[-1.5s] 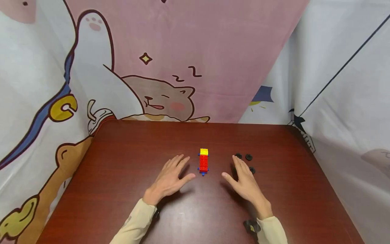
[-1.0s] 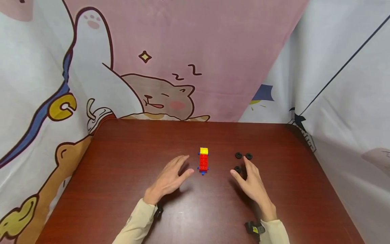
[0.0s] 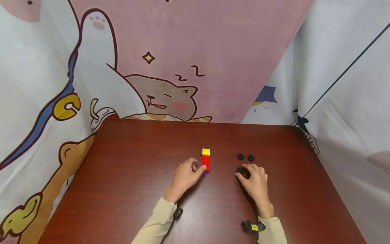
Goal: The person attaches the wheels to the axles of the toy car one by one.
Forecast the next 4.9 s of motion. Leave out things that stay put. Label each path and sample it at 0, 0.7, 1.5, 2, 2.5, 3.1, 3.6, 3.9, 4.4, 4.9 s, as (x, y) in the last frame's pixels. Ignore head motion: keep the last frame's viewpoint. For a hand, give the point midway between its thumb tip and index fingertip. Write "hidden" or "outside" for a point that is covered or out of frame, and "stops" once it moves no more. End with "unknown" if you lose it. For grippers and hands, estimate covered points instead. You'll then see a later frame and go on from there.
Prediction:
red, yellow and blue toy car: (206, 161) (208, 160) (204, 153) (199, 144) (203, 137) (204, 134) (204, 134) (204, 134) (203, 130) (202, 130)
black toy wheel: (239, 170) (238, 165) (228, 156) (220, 149) (214, 143) (211, 139) (210, 140) (211, 139) (210, 135) (207, 136)
left hand: (206, 166) (213, 164) (205, 157) (202, 149) (206, 142) (205, 137) (205, 137) (205, 136) (205, 132) (205, 133)
right hand: (244, 171) (241, 165) (232, 156) (223, 150) (218, 144) (214, 139) (213, 139) (214, 138) (215, 135) (212, 137)

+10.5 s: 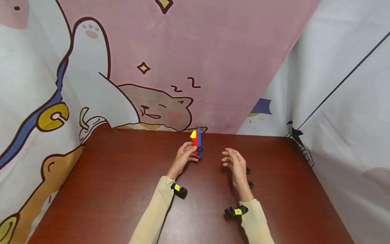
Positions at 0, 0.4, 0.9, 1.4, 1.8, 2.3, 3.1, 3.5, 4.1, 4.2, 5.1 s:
black toy wheel: (250, 184) (250, 184) (250, 184) (250, 184) (250, 184) (250, 184) (237, 169) (228, 161) (219, 153) (216, 152) (211, 141)
right hand: (233, 149) (258, 159) (266, 174) (257, 180) (252, 182) (255, 184) (243, 169) (232, 160) (222, 152) (220, 151) (215, 141)

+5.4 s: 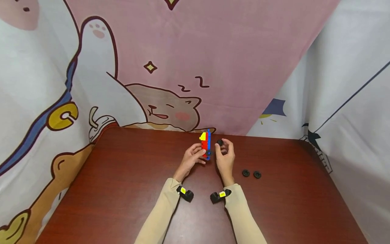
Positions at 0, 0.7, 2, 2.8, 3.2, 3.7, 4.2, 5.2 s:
red, yellow and blue toy car: (206, 146) (206, 145) (206, 152) (200, 156) (199, 155) (203, 157) stops
black toy wheel: (208, 153) (208, 153) (208, 160) (202, 164) (201, 164) (205, 166) stops
black toy wheel: (220, 143) (218, 144) (212, 144) (205, 147) (201, 146) (206, 148) stops
right hand: (224, 142) (223, 142) (216, 141) (210, 147) (213, 145) (209, 147) stops

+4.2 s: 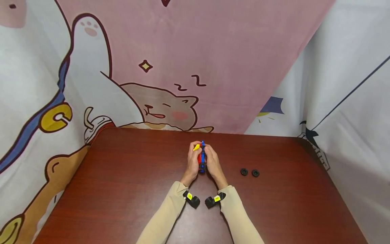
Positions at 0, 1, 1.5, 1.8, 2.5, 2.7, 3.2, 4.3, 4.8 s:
red, yellow and blue toy car: (201, 157) (201, 157) (204, 155) (208, 153) (205, 149) (207, 149) (208, 148) (206, 144) (211, 146)
black toy wheel: (203, 166) (202, 166) (204, 164) (206, 162) (207, 160) (208, 159) (210, 159) hidden hidden
black toy wheel: (204, 147) (204, 147) (209, 146) (213, 145) (210, 140) (213, 141) (216, 140) hidden hidden
left hand: (205, 146) (205, 146) (207, 147) (209, 150) (206, 147) (208, 147) (207, 149) (206, 146) (212, 149)
right hand: (207, 147) (208, 147) (213, 146) (218, 145) (214, 149) (214, 148) (216, 147) (213, 145) (218, 145)

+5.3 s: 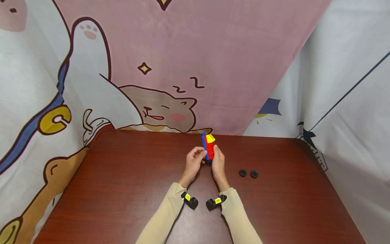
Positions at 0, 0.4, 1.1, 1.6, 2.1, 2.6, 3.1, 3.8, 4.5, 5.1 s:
right hand: (217, 147) (212, 148) (212, 151) (211, 151) (214, 148) (218, 147) (229, 155) (264, 170) (256, 174) (260, 166)

